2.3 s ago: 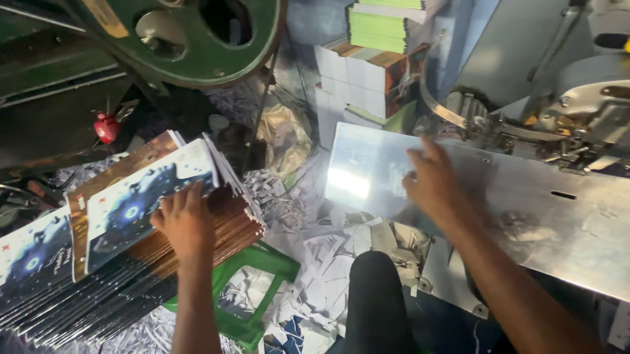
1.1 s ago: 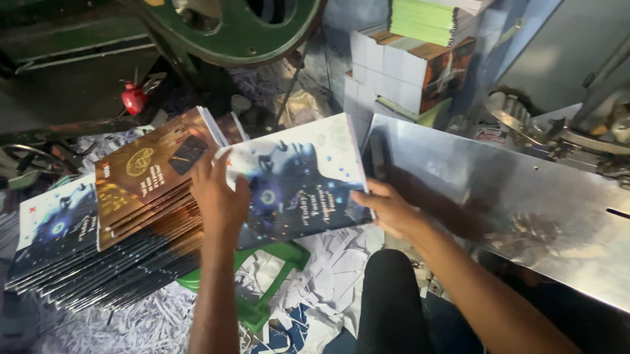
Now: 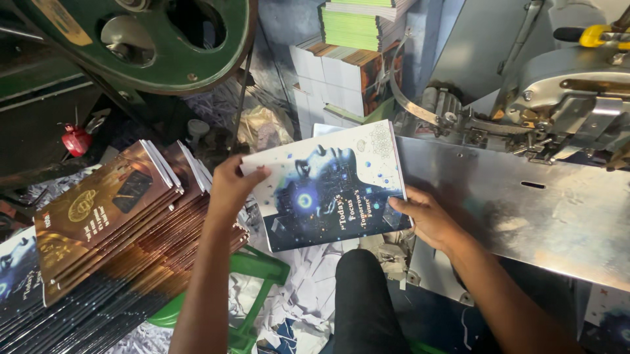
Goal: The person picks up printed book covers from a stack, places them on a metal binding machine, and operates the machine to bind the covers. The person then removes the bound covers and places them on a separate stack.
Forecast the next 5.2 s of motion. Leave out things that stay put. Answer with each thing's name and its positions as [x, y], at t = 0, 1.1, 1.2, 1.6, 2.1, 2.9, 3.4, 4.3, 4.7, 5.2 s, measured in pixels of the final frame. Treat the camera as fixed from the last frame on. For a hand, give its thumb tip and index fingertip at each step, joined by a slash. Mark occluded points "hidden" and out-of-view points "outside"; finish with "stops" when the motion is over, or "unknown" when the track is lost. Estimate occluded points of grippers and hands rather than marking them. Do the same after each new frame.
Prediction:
blue and white booklet with face design: [328, 186] [294, 168] [291, 160] [316, 146] [353, 172] [399, 181] [445, 189] [478, 196] [479, 196] [512, 205]
left hand: [266, 175]/[261, 167] [236, 192]/[238, 181] [222, 176]/[231, 168] [232, 125]/[252, 123] [305, 131]/[304, 134] [350, 140]/[340, 150] [391, 146]/[375, 152] [421, 152]/[404, 157] [420, 151]/[404, 146] [447, 164]/[444, 153]
right hand: [393, 202]/[383, 189] [368, 213]/[358, 200] [364, 213]/[354, 199] [377, 167]/[369, 156] [410, 152]/[415, 165] [463, 157]/[472, 177] [521, 166]/[533, 189] [560, 183]/[578, 156] [562, 181]/[578, 154] [602, 190]/[622, 163]

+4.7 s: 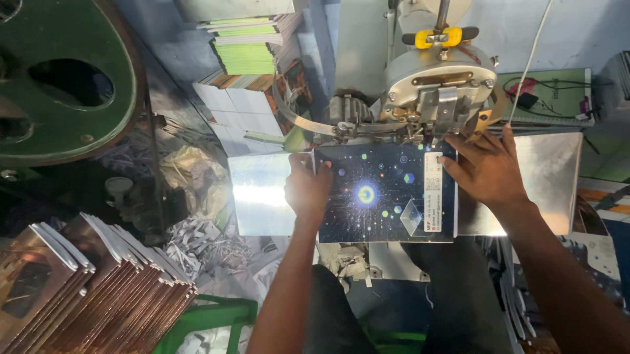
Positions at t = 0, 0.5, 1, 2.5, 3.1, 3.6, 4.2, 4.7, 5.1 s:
blue and white booklet with face design: [385, 193] [413, 194] [428, 193] [483, 193] [488, 196] [587, 191] outside outside [549, 269]
left hand: [326, 163]/[311, 161] [351, 171]/[347, 160] [365, 170]/[362, 159] [413, 182]/[415, 157] [413, 188]/[411, 165] [407, 195]/[407, 185] [409, 200]/[407, 189] [410, 201]/[407, 192] [409, 202]/[408, 185]
right hand: [443, 164]/[450, 138] [474, 164]/[482, 138] [492, 164]/[499, 137] [466, 169]/[472, 143] [490, 177]/[481, 141] [587, 175]/[573, 148] outside outside/[622, 287] [619, 318]/[627, 287]

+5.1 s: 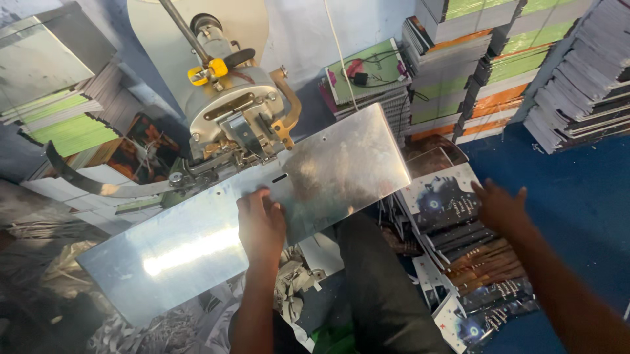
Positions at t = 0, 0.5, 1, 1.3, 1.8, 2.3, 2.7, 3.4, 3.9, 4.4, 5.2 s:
left hand: [276, 206]/[266, 192] [274, 210]/[260, 183] [236, 227]/[231, 229] [216, 238]/[205, 228] [165, 292]/[148, 280] outside outside outside outside outside outside
right hand: [479, 208]/[474, 182] [434, 166]/[434, 132] [325, 186]/[313, 157] [270, 212]/[253, 191] [200, 231]/[169, 215] [177, 230]/[165, 201] [177, 233]/[163, 203] [178, 231]/[163, 202] [149, 268]/[129, 237] outside [136, 327]/[131, 317]

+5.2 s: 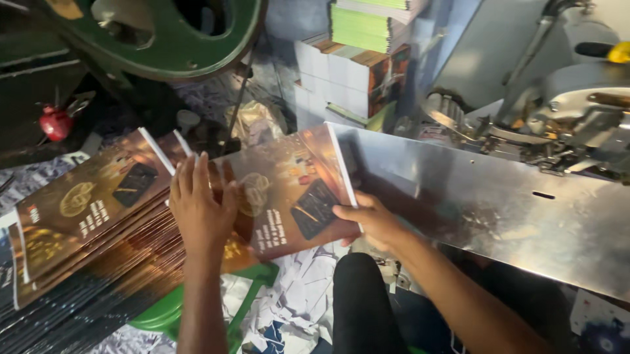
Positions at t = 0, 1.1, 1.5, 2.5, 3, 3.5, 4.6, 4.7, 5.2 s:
brown and gold booklet: [276, 197] [392, 173] [392, 159] [392, 127] [431, 111] [385, 150] [459, 172] [470, 179] [510, 192]
left hand: [232, 181]/[207, 158] [292, 156]/[278, 138] [277, 179]/[282, 183] [264, 198]/[262, 183] [230, 133]/[251, 129] [300, 122]/[299, 120] [368, 139]/[355, 142] [380, 142]/[367, 146] [416, 151]/[401, 156]
right hand: [337, 208]/[329, 196] [406, 205]/[397, 192] [412, 197]/[403, 186] [389, 210]/[386, 190] [382, 184]/[372, 173] [415, 150]/[408, 152] [489, 167]/[494, 187] [504, 171]/[510, 189] [552, 181]/[559, 201]

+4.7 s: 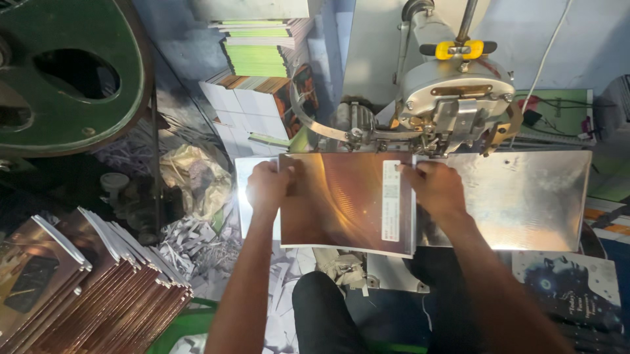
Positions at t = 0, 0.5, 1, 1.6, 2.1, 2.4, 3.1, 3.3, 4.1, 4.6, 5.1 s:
brown and gold booklet: [345, 202] [383, 201] [392, 201] [405, 203] [438, 203] [443, 204] [464, 204] [475, 204] [494, 209] [511, 210] [625, 207]
left hand: [291, 167]/[281, 173] [325, 168]/[314, 176] [336, 166]/[326, 176] [344, 180]/[346, 173] [373, 185]/[375, 166] [378, 186]/[379, 166] [397, 188]/[401, 168] [404, 192]/[412, 167] [418, 193]/[426, 171] [417, 195]/[415, 170] [422, 207]/[417, 174]
right hand: [402, 168]/[413, 182] [441, 167]/[454, 181] [454, 174]/[461, 148] [468, 180]/[475, 154] [505, 177]/[512, 151] [512, 177]/[519, 151] [462, 167]/[469, 147] [456, 174]/[466, 148] [472, 177]/[482, 158] [520, 194]/[501, 151] outside

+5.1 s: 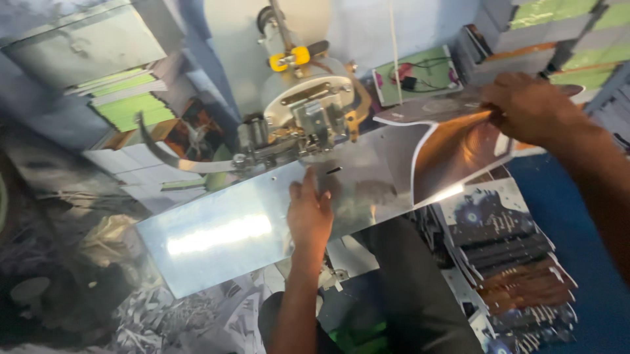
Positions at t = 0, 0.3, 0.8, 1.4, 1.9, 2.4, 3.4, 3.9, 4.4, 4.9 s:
brown and gold booklet: [468, 133] [537, 112] [524, 148] [469, 197] stops
left hand: [327, 195]/[311, 168] [327, 198]/[308, 169] [327, 199]/[307, 171] [330, 200]/[309, 171] [318, 204]/[309, 194] [284, 221]/[286, 214] [194, 285]/[186, 277] outside outside outside
right hand: [491, 118]/[487, 102] [569, 119]/[558, 98] [529, 185]/[526, 162] [534, 204]/[521, 178] [456, 174]/[447, 153] [350, 198]/[334, 178] [236, 217]/[219, 180] [234, 219]/[219, 185] stops

